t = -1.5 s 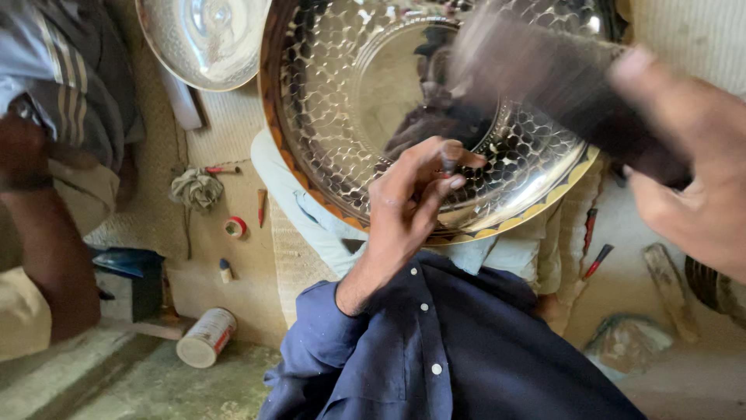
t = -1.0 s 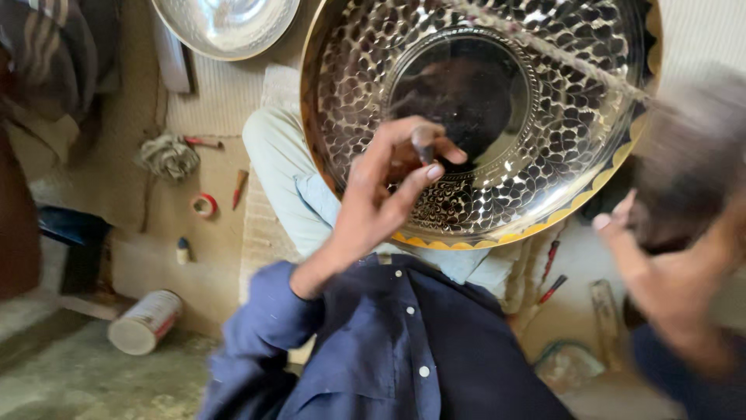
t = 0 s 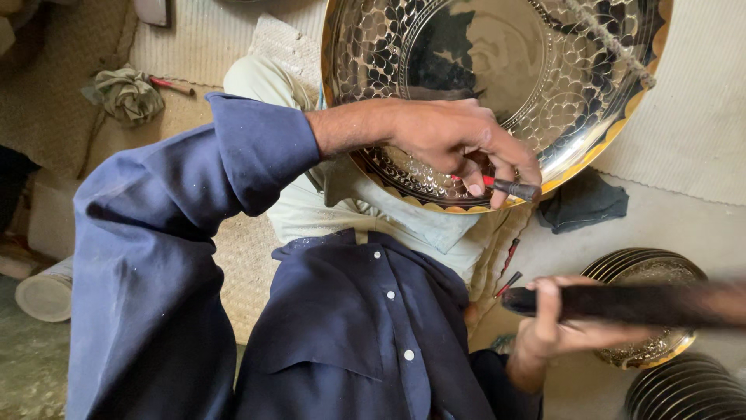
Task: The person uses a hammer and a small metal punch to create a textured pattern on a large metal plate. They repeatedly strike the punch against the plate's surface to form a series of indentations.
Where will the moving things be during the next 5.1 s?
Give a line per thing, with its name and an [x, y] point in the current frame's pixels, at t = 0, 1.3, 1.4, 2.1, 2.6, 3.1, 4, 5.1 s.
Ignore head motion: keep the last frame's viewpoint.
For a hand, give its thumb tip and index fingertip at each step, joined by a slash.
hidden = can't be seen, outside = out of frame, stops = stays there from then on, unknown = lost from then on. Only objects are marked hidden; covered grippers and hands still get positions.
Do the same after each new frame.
dark wooden mallet: [635, 303] [641, 227] [586, 217] [620, 233] [672, 264] [647, 306] [588, 211] [646, 228]
left hand: [472, 180]/[540, 194] [474, 194]/[538, 196] [475, 199]/[538, 198] [477, 196]/[537, 199] [486, 196]/[548, 182] [487, 202]/[546, 191] [498, 200]/[548, 173] [500, 201]/[553, 178]
right hand: [555, 283]/[665, 316] [555, 249]/[636, 227] [564, 252]/[619, 225] [565, 259]/[639, 227] [579, 258]/[685, 262] [588, 274]/[715, 327] [579, 257]/[643, 222] [586, 266]/[644, 228]

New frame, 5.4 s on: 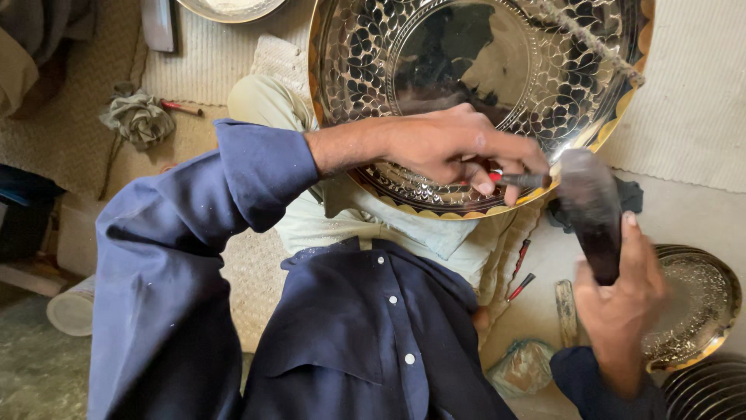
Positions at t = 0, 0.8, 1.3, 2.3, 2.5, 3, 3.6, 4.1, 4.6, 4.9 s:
dark wooden mallet: [594, 213] [631, 330] [587, 242] [604, 241] [626, 251] [615, 250] [605, 263] [635, 302] [625, 227] [598, 225]
small metal punch with red band: [513, 178] [519, 195] [520, 199] [520, 201] [518, 204] [518, 203] [534, 168] [519, 184] stops
left hand: [494, 193]/[545, 175] [491, 205]/[557, 198] [490, 212]/[555, 202] [493, 212]/[555, 206] [494, 212]/[556, 208] [492, 216]/[560, 206] [506, 178]/[575, 159] [477, 166]/[550, 174] [474, 171]/[547, 180] [469, 171]/[545, 182]
right hand: [589, 261]/[634, 227] [562, 293]/[661, 333] [558, 272]/[638, 258] [580, 282]/[642, 253] [582, 283]/[644, 256] [588, 285]/[640, 256] [531, 263]/[610, 262] [560, 267]/[658, 300] [570, 251]/[660, 238] [573, 254]/[636, 229]

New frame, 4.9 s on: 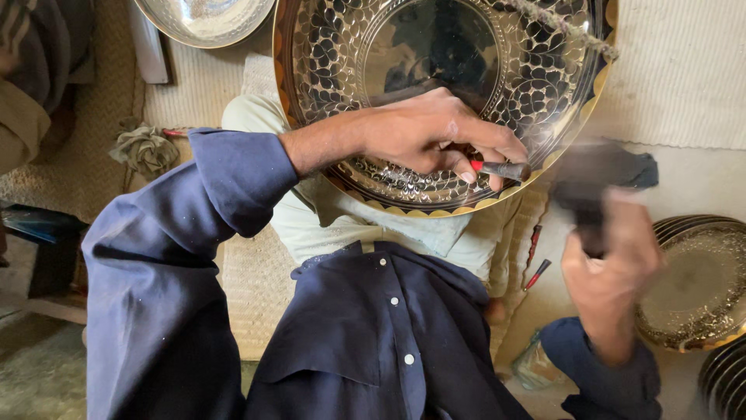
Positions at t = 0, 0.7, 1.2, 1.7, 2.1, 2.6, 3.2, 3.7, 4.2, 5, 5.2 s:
dark wooden mallet: [591, 196] [598, 190] [605, 193] [652, 217] [598, 233] [640, 214] [569, 184] [544, 174] [603, 151] [587, 167] [578, 171]
small metal punch with red band: [497, 169] [497, 170] [495, 169] [499, 166] [476, 139] [482, 166] [486, 163] [482, 168] [489, 165] stops
left hand: [449, 158]/[522, 160] [449, 155]/[522, 159] [453, 159]/[526, 160] [479, 176]/[532, 149] [470, 161]/[497, 117] [464, 187]/[499, 149] [474, 188]/[505, 148] [475, 186]/[500, 151] [478, 187]/[510, 145] [475, 186]/[514, 150] [468, 184]/[511, 148]
right hand: [573, 229]/[625, 195] [580, 234]/[621, 201] [595, 234]/[615, 198] [585, 234]/[613, 191] [512, 217]/[561, 207] [561, 240]/[640, 215] [568, 229]/[603, 193] [580, 216]/[621, 162] [579, 214]/[627, 139] [588, 223]/[631, 153] [585, 228]/[622, 158]

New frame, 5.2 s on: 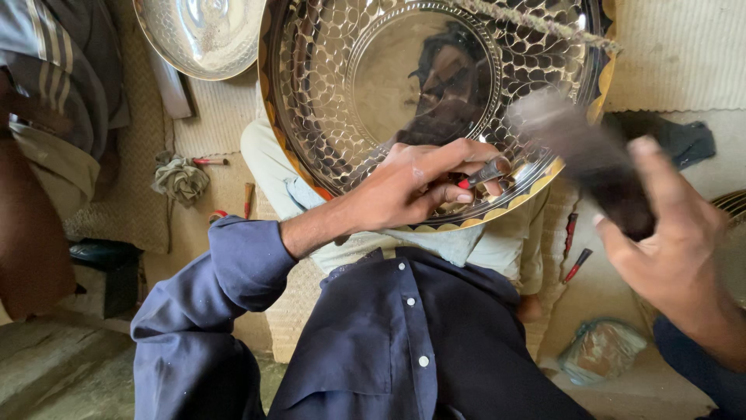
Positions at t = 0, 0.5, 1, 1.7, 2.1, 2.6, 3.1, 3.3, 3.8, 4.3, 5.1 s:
dark wooden mallet: [586, 159] [594, 154] [595, 130] [543, 131] [530, 133] [573, 102] [543, 126] [548, 119] [537, 139] [552, 105] [579, 62]
small metal punch with red band: [481, 174] [455, 158] [463, 161] [451, 158] [450, 162] [454, 156] [454, 158] [457, 155] [448, 161] [436, 159] [443, 159]
left hand: [461, 190]/[498, 151] [460, 178]/[475, 130] [462, 184]/[466, 142] [458, 175]/[454, 134] [457, 174]/[451, 147] [459, 173]/[458, 135] [458, 173]/[460, 134] [461, 173]/[461, 133] [455, 175]/[452, 134] [454, 176]/[435, 139] [457, 180]/[443, 140]
right hand: [602, 219]/[633, 143] [601, 206]/[642, 139] [630, 186]/[683, 119] [622, 182]/[592, 101] [624, 179]/[587, 96] [619, 175]/[607, 78] [626, 179]/[589, 97] [620, 181]/[583, 103] [633, 184]/[581, 112] [644, 154]/[602, 81] [655, 136]/[611, 38]

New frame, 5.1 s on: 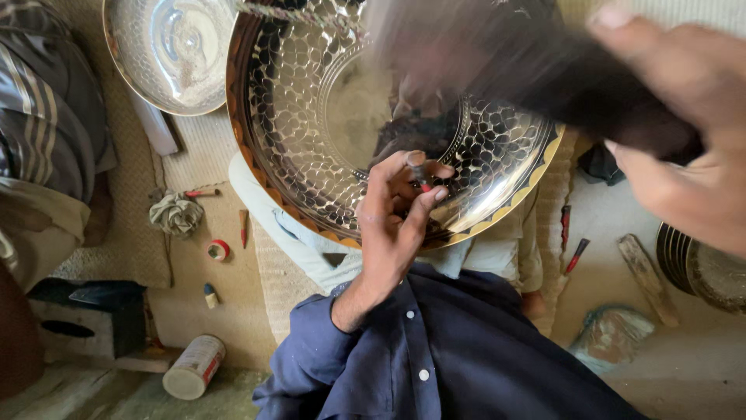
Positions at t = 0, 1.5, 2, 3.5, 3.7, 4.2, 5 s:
dark wooden mallet: [536, 70] [486, 100] [482, 126] [582, 70] [647, 159] [615, 230] [657, 239]
small metal punch with red band: [420, 174] [412, 172] [417, 174] [399, 233] [409, 231] [433, 227] [467, 221]
left hand: [436, 191]/[417, 155] [431, 188]/[409, 161] [433, 188]/[414, 157] [435, 248]/[409, 234] outside/[419, 411] outside [451, 239]/[496, 210]
right hand: [621, 133]/[561, 48] [600, 146]/[526, 82] [595, 145]/[510, 99] [595, 160]/[628, 46] [561, 185]/[641, 138] [519, 212]/[622, 200] [556, 259]/[634, 235]

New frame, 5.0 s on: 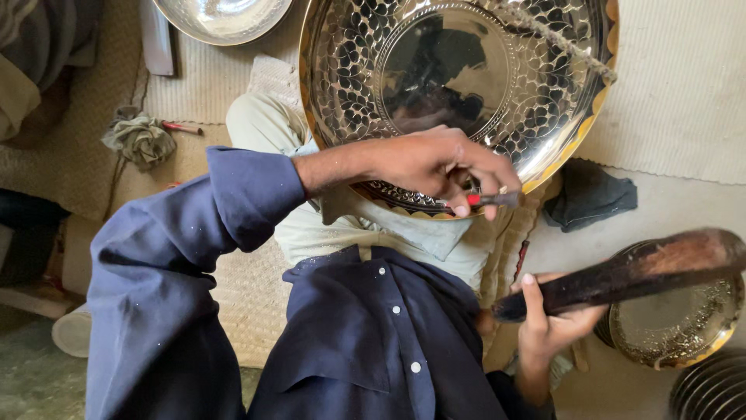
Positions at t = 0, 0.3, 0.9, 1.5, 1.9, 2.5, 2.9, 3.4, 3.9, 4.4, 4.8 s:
dark wooden mallet: [624, 275] [641, 336] [558, 245] [644, 245] [648, 233] [616, 223] [603, 227] [649, 226] [634, 244] [622, 231] [642, 294]
small metal punch with red band: [490, 199] [489, 211] [488, 211] [495, 203] [496, 201] [496, 204] [495, 207] [494, 210] [501, 169] [494, 203] [499, 202]
left hand: [466, 215]/[523, 194] [461, 218]/[522, 209] [465, 226]/[525, 207] [473, 225]/[525, 200] [477, 224]/[527, 198] [475, 221]/[522, 200] [475, 223]/[526, 203] [472, 224]/[526, 210] [486, 189]/[527, 164] [463, 201]/[525, 184] [474, 210]/[526, 184]
right hand: [531, 278]/[604, 269] [568, 303]/[681, 335] [560, 280]/[629, 264] [568, 269]/[624, 240] [585, 265]/[645, 222] [592, 267]/[643, 223] [590, 263]/[636, 216] [583, 267]/[630, 226] [546, 255]/[625, 233] [543, 251]/[623, 239] [596, 274]/[722, 280]

